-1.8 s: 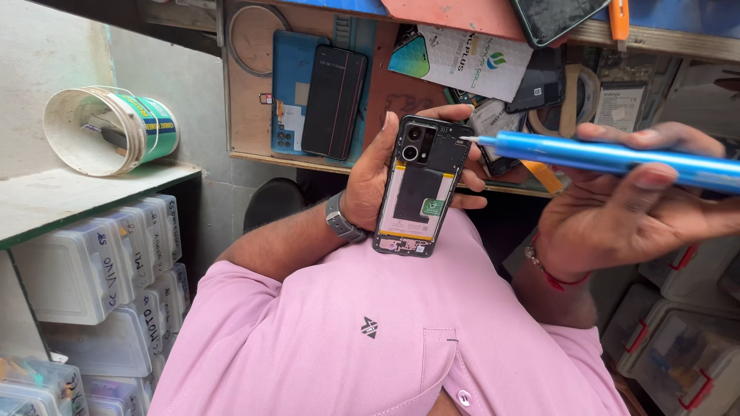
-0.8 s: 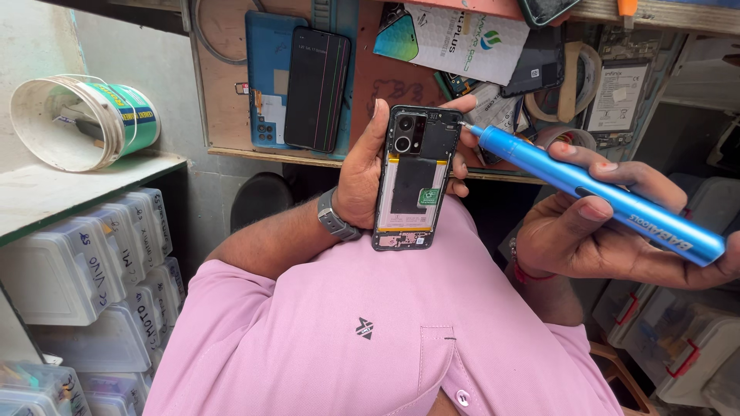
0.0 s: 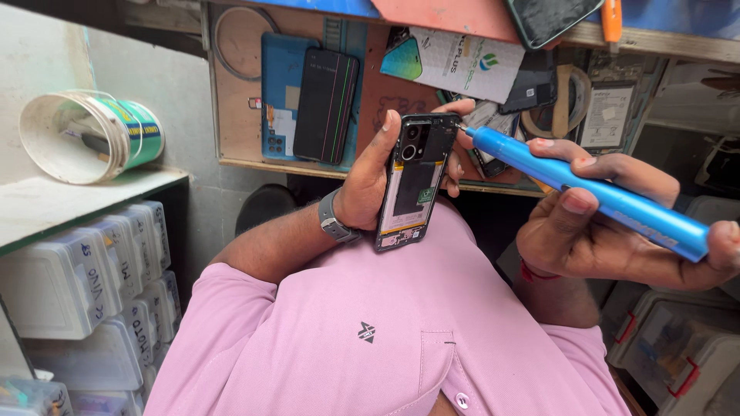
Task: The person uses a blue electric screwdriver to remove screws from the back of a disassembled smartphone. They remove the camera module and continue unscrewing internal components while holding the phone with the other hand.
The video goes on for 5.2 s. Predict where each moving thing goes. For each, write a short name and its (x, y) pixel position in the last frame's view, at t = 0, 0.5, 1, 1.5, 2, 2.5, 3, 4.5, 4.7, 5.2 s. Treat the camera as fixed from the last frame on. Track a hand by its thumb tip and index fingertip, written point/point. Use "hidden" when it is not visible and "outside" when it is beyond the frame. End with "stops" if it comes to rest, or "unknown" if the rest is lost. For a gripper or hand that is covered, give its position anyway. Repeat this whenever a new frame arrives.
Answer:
black smartphone with exposed battery: (415, 181) (408, 140) (398, 118) (411, 101) (405, 98) (408, 101) (408, 98) (405, 105) stops
blue electric screwdriver: (587, 191) (613, 143) (624, 96) (576, 36) (585, 57) (582, 43) (582, 35) (569, 68) (551, 52) (557, 41)
dual-lens camera module cover: (414, 141) (399, 87) (383, 53) (405, 33) (396, 31) (401, 39) (403, 37) (401, 46) (400, 47) (406, 52)
left hand: (387, 108)/(463, 107) (360, 49)/(461, 39) (337, 17)/outside outside outside outside outside (367, 1)/outside (368, 2)/outside (371, 5)/outside
right hand: (579, 188)/(710, 241) (597, 142)/outside (628, 98)/outside (569, 37)/outside (590, 58)/outside (564, 48)/outside (567, 26)/outside (565, 69)/outside (546, 61)/(734, 63) (537, 40)/outside

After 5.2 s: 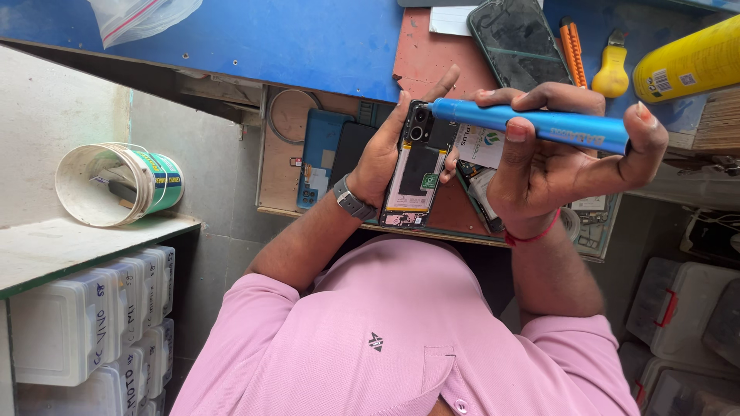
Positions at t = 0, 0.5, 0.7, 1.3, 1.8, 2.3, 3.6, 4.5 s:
blue electric screwdriver: (527, 122) (518, 121) (520, 121) (525, 121) (579, 143) (539, 161) (539, 162) (532, 150)
dual-lens camera module cover: (420, 124) (421, 127) (422, 126) (422, 128) (410, 115) (405, 112) stops
left hand: (396, 91)/(452, 72) (403, 95)/(454, 77) (405, 94)/(456, 77) (405, 96)/(459, 81) (379, 87)/(458, 92) (377, 85)/(455, 85) stops
right hand: (515, 121)/(633, 122) (507, 116)/(614, 116) (508, 116)/(617, 116) (512, 117)/(624, 118) (572, 138)/(715, 160) (541, 165)/(649, 177) (541, 167)/(641, 185) (526, 152)/(626, 160)

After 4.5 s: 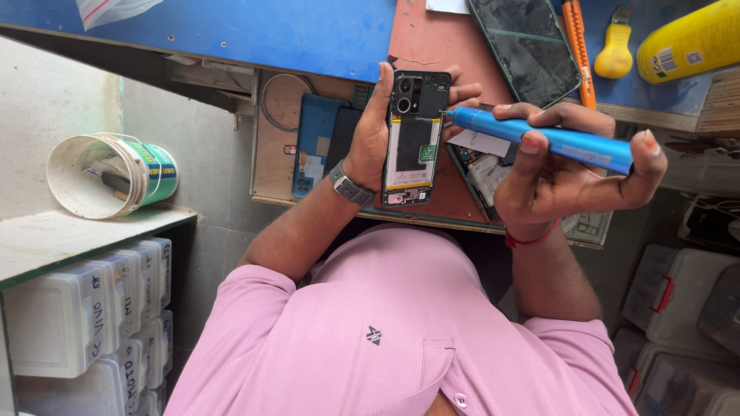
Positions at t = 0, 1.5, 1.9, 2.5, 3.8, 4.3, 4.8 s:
blue electric screwdriver: (539, 136) (545, 89) (594, 125) (512, 141) (509, 134) (521, 136) (523, 98)
dual-lens camera module cover: (407, 95) (409, 105) (411, 97) (416, 99) (417, 106) (416, 107) (411, 109)
left hand: (376, 69)/(456, 69) (378, 70)/(450, 49) (382, 64)/(451, 49) (387, 68)/(447, 44) (394, 73)/(458, 63) (391, 74)/(448, 54) (384, 75)/(446, 51)
right hand: (532, 139)/(639, 147) (544, 86)/(669, 89) (598, 128)/outside (508, 145)/(625, 167) (497, 137)/(614, 142) (519, 137)/(652, 151) (516, 95)/(633, 99)

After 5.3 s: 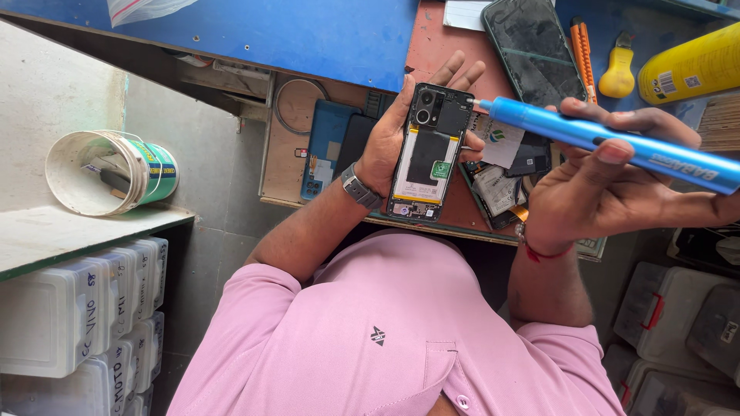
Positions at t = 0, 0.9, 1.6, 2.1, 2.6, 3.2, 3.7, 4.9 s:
black smartphone with exposed battery: (429, 153) (437, 184) (439, 196) (407, 206) (411, 205) (422, 207) (426, 208) (427, 192)
blue electric screwdriver: (610, 143) (445, 201) (470, 218) (526, 126) (579, 124) (580, 191) (546, 182) (552, 182)
dual-lens camera module cover: (428, 107) (448, 140) (463, 145) (495, 96) (479, 86) stops
left hand: (403, 75)/(461, 55) (430, 115)/(476, 113) (437, 131)/(479, 134) (382, 136)/(442, 135) (380, 139)/(443, 138) (397, 143)/(455, 141) (402, 143)/(460, 137) (412, 124)/(469, 118)
right hand: (623, 151)/outside (445, 158)/(461, 167) (468, 164)/(483, 178) (503, 107)/(516, 106) (536, 109)/(561, 101) (592, 194)/(691, 200) (554, 185)/(642, 191) (551, 181)/(625, 199)

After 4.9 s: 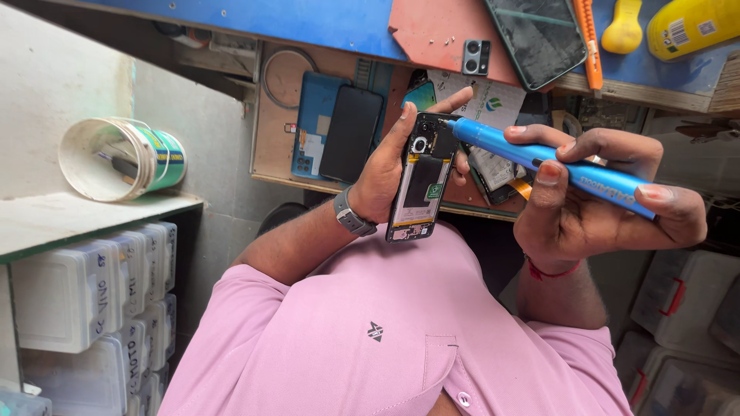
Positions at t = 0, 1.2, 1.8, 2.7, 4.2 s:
black smartphone with exposed battery: (422, 177) (426, 134) stops
blue electric screwdriver: (553, 164) (552, 83) (548, 114) (549, 117) (594, 97)
left hand: (403, 103)/(467, 95) (391, 51)/(463, 34) (386, 42)/(462, 28) (397, 47)/(464, 29) (386, 51)/(453, 22)
right hand: (552, 163)/(636, 183) (548, 80)/(625, 89) (552, 116)/(642, 123) (547, 119)/(630, 128) (595, 96)/(701, 106)

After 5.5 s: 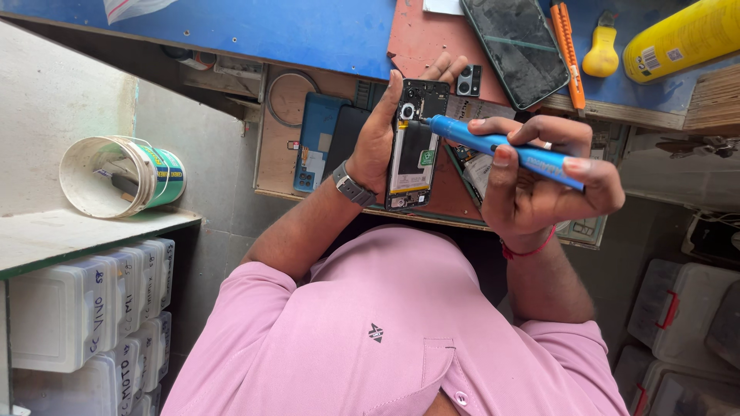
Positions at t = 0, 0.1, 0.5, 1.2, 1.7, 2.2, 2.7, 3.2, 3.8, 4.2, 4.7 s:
blue electric screwdriver: (506, 147) (508, 147) (507, 149) (546, 105) (533, 118) (510, 117) (516, 114) (518, 113) (523, 104) (495, 142) (483, 150)
right hand: (503, 152)/(566, 162) (506, 148)/(572, 156) (504, 149)/(568, 160) (550, 107)/(631, 119) (539, 118)/(617, 126) (518, 118)/(593, 124) (519, 113)/(596, 117) (527, 114)/(606, 121) (529, 104)/(596, 113) (504, 143)/(577, 146) (480, 148)/(540, 160)

